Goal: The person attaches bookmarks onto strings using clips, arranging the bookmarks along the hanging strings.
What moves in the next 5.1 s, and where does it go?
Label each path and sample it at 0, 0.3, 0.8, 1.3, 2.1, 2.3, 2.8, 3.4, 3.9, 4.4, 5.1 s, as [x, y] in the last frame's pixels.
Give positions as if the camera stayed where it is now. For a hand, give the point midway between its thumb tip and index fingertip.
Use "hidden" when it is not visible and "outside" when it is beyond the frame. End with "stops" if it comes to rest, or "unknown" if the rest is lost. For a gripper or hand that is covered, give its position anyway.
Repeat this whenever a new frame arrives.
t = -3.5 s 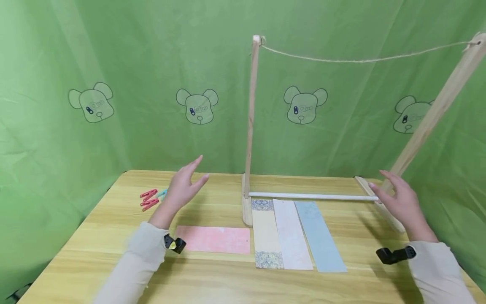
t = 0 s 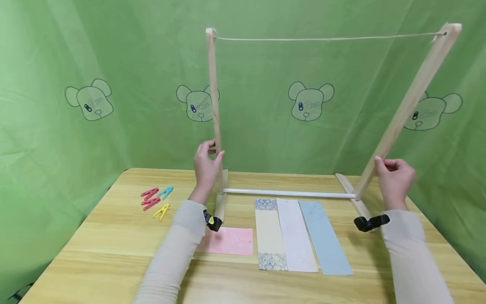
wooden rack with string: [290, 193] [282, 194] [269, 193] [262, 193] stops
left hand: [232, 147] [224, 147] [210, 146] [203, 147] [200, 147] [200, 148] [198, 159] [181, 184] [163, 196] [154, 199] [157, 202]
right hand: [388, 160] [379, 161] [363, 161] [355, 160] [352, 160] [352, 161] [353, 169] [359, 190] [353, 209] [344, 228] [341, 238]

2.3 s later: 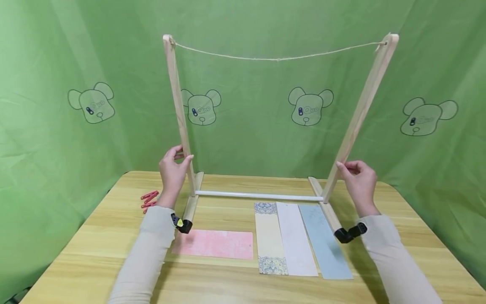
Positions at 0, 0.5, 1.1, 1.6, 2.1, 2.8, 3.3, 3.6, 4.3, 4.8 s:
left hand: [201, 151] [199, 162] [182, 186] [164, 199] [155, 202] [158, 204] [159, 205] [160, 206] [160, 207] [158, 202]
right hand: [351, 165] [352, 173] [358, 194] [352, 213] [344, 231] [341, 241] [338, 244] [338, 243] [339, 239] [338, 235]

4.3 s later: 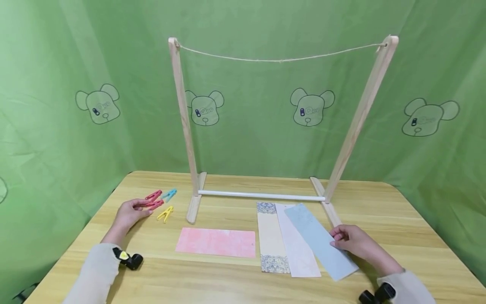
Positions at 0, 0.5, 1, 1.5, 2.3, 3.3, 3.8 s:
light blue bookmark: [320, 241] [318, 237] [319, 211] [313, 182] [318, 149] [318, 133] [320, 127]
red clothespin: [155, 204] [153, 201] [162, 190] [175, 186] [217, 166] [254, 116] [278, 91]
left hand: [164, 206] [162, 201] [170, 190] [184, 178] [228, 158] [267, 108] [289, 84]
right hand: [341, 238] [340, 234] [344, 214] [338, 192] [340, 163] [340, 147] [342, 142]

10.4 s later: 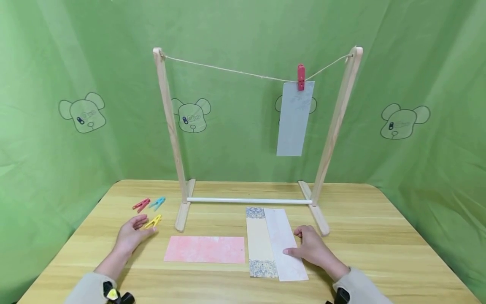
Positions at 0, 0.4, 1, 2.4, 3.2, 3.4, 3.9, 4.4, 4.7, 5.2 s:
pale lilac bookmark: [286, 244] [284, 243] [286, 243] [284, 208] [272, 186] [270, 177] [264, 164] [262, 153] [263, 146] [262, 140]
yellow clothespin: [153, 222] [153, 222] [153, 222] [168, 196] [187, 174] [195, 162] [216, 136] [230, 106] [237, 93] [244, 74]
left hand: [165, 220] [167, 222] [166, 225] [178, 193] [196, 170] [204, 157] [226, 129] [241, 97] [250, 85] [256, 66]
right hand: [301, 241] [302, 243] [305, 239] [307, 212] [295, 193] [292, 186] [286, 174] [284, 162] [284, 156] [284, 151]

